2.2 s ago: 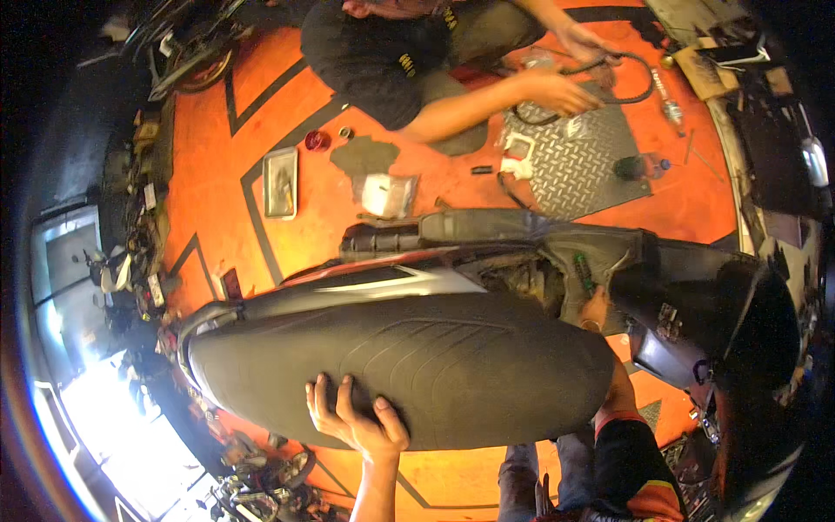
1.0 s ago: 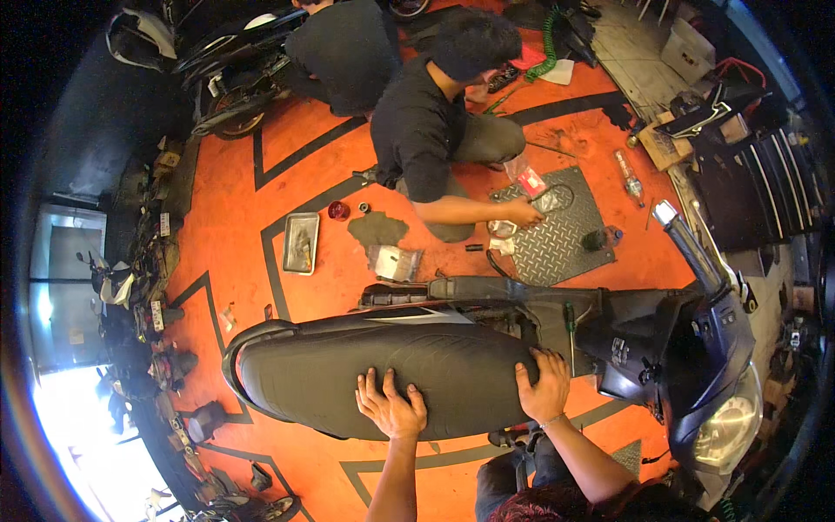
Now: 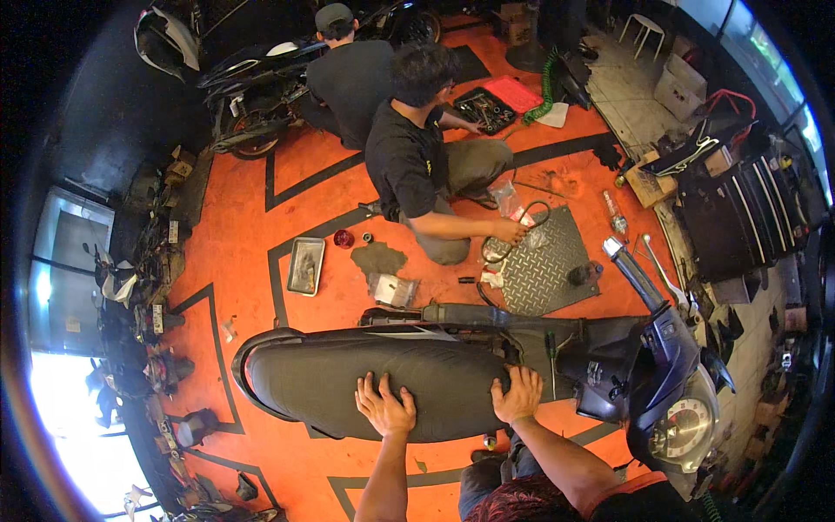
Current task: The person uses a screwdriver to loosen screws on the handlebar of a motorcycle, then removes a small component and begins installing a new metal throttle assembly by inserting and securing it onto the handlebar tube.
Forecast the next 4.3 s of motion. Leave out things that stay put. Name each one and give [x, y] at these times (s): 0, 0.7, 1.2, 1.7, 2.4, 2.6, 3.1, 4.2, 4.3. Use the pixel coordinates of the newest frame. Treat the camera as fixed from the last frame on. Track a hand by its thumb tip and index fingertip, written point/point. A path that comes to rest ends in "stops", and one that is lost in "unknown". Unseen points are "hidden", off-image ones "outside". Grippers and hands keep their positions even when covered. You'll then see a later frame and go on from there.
flat hex key case: hidden hidden hidden hidden hidden hidden [466, 384] [455, 366] [455, 366]
left hand: [401, 389]/[383, 376] [413, 387]/[394, 372] [420, 377]/[400, 362] [421, 376]/[400, 362] [421, 380]/[400, 364] [417, 390]/[400, 374] [411, 390]/[392, 375] [410, 382]/[394, 368] [411, 384]/[396, 369]
right hand: [499, 381]/[511, 370] [507, 375]/[520, 363] [512, 362]/[530, 347] [515, 356]/[528, 340] [514, 365]/[521, 349] [523, 365]/[537, 351] [509, 379]/[519, 368] [452, 417]/[482, 385] [450, 417]/[483, 384]

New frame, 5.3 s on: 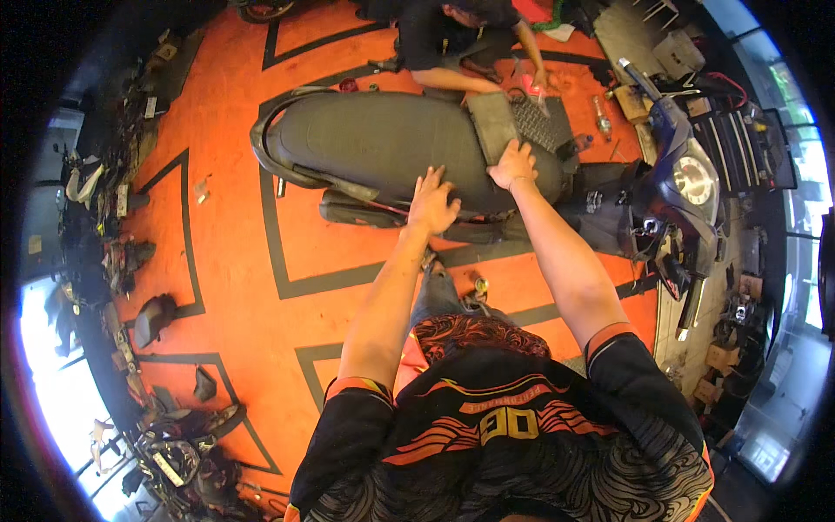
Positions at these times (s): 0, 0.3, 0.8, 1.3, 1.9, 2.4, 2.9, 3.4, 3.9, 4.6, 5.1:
flat hex key case: [493, 128] [495, 130] [493, 133] [498, 146] [496, 136] [497, 137] [514, 145] [513, 140] [515, 146] [519, 152] [519, 152]
long metal hex key: hidden hidden hidden hidden hidden hidden [497, 146] [497, 146] [506, 152] [623, 293] [637, 336]
left hand: [458, 202]/[452, 187] [465, 208]/[458, 191] [465, 195]/[458, 184] [493, 180]/[484, 183] [486, 180]/[479, 184] [490, 185]/[479, 188] [482, 187]/[471, 191] [483, 185]/[470, 186] [478, 188]/[466, 188] [461, 176]/[444, 180] [446, 161]/[421, 167]
right hand: [492, 173]/[514, 145] [493, 171]/[514, 146] [493, 169]/[516, 143] [517, 179]/[517, 151] [488, 164]/[515, 148] [493, 154]/[514, 141] [557, 148]/[563, 128] [516, 184]/[525, 180] [512, 178]/[523, 175] [629, 302]/[632, 299] [665, 343]/[660, 338]

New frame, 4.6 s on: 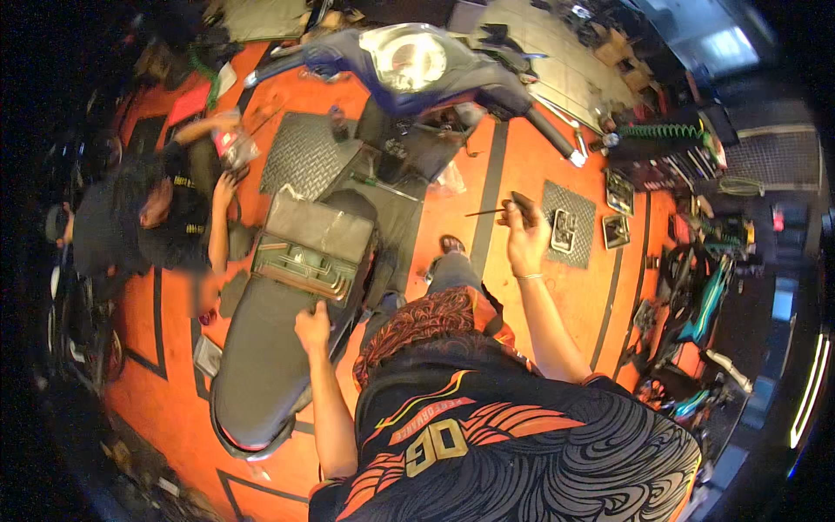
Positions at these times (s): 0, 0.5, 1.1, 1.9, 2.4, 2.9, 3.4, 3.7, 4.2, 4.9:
long metal hex key: [498, 210] [551, 205] [535, 201] [543, 205] [531, 196] [601, 144] [602, 156] [571, 199] [584, 197] [603, 192]
left hand: [319, 301]/[318, 313] [301, 305]/[300, 323] [456, 224]/[448, 240] [563, 182]/[559, 176] [534, 162]/[546, 148] [543, 163]/[554, 146] [553, 172]/[562, 153] [557, 158]/[547, 143] [559, 162]/[557, 157] [575, 170]/[572, 158]
right hand: [511, 203]/[511, 193] [577, 174]/[568, 172] [574, 168]/[564, 171] [580, 172]/[560, 174] [532, 186]/[540, 174] [602, 146]/[607, 134] [604, 170]/[599, 155] [593, 210]/[581, 204] [593, 198]/[578, 203] [596, 194]/[597, 199]

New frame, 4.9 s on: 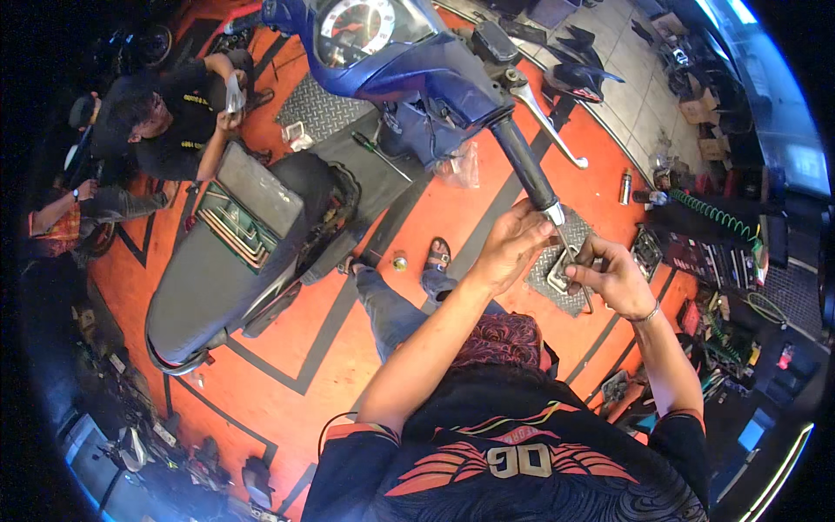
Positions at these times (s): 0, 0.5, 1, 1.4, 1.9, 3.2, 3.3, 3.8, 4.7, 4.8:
left hand: [546, 222]/[554, 202] [511, 154]/[517, 153] [519, 154]/[515, 145] [513, 154]/[514, 146] [545, 214]/[541, 192] [548, 214]/[554, 207] [549, 213]/[554, 208] [544, 206]/[550, 204] [509, 146]/[511, 146] [511, 147]/[509, 147]
right hand: [568, 264]/[569, 269] [568, 264]/[557, 271] [566, 264]/[555, 271] [564, 262]/[553, 267] [559, 262]/[562, 262] [561, 254]/[556, 251] [560, 253]/[556, 251] [564, 247]/[547, 248] stops

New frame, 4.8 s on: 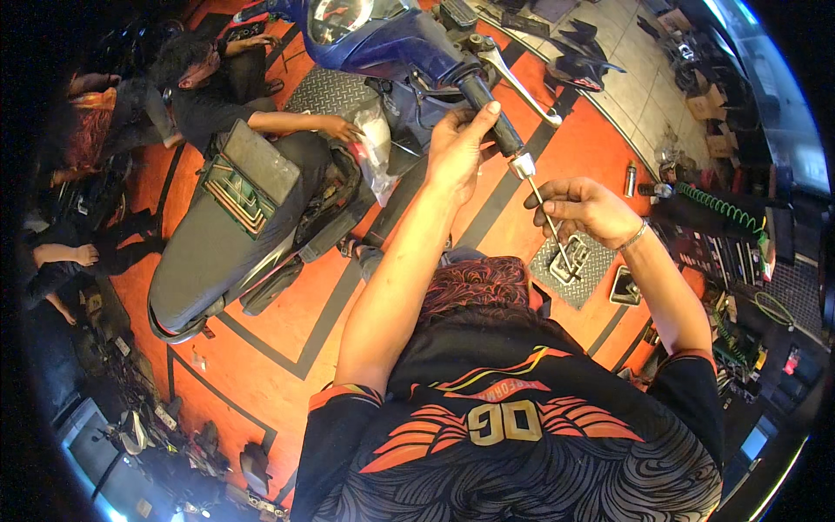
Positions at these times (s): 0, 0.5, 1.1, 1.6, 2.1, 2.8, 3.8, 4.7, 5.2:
left hand: [489, 106]/[491, 110] [498, 106]/[493, 106] [497, 114]/[497, 116] [529, 163]/[533, 164] [521, 167]/[535, 160] [523, 168]/[541, 163] [524, 170]/[539, 162] [529, 170]/[542, 164] [532, 169]/[546, 166]
right hand: [546, 207]/[531, 207] [547, 206]/[533, 209] [538, 209]/[544, 205] [541, 210]/[542, 206] [539, 211]/[540, 214] [545, 220]/[543, 219] [545, 216]/[548, 223] [547, 217]/[543, 222] [552, 214]/[554, 217]

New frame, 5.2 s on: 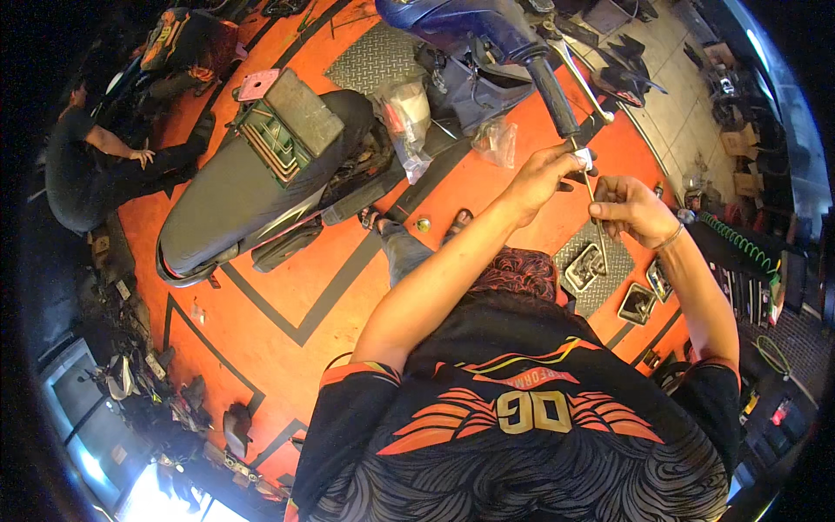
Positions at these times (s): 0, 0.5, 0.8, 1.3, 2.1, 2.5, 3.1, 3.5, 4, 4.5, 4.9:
long metal hex key: [596, 219] [598, 219] [593, 221] [600, 225] [599, 223] [596, 224] [593, 227] [581, 231] [586, 236] [567, 259] [573, 282]
silver bar-end weight with bolt: [582, 158] [579, 158] [580, 160] [578, 160] [580, 161] [578, 160] [576, 164] [565, 162] [572, 173] [556, 219] [566, 249]
left hand: [580, 157]/[591, 158] [574, 160]/[589, 157] [576, 161]/[590, 160] [574, 162]/[590, 159] [575, 164]/[590, 160] [573, 164]/[590, 159] [571, 166]/[588, 158] [561, 166]/[580, 162] [571, 178]/[587, 162] [528, 74]/[534, 83] [538, 79]/[544, 82]
right hand: [593, 203]/[593, 207] [586, 203]/[589, 210] [588, 212]/[586, 212] [588, 209]/[585, 213] [589, 206]/[590, 211] [587, 207]/[580, 215] [591, 207]/[576, 215] [581, 204]/[563, 209] [570, 218]/[566, 214] [554, 256]/[555, 241] [563, 278]/[565, 267]

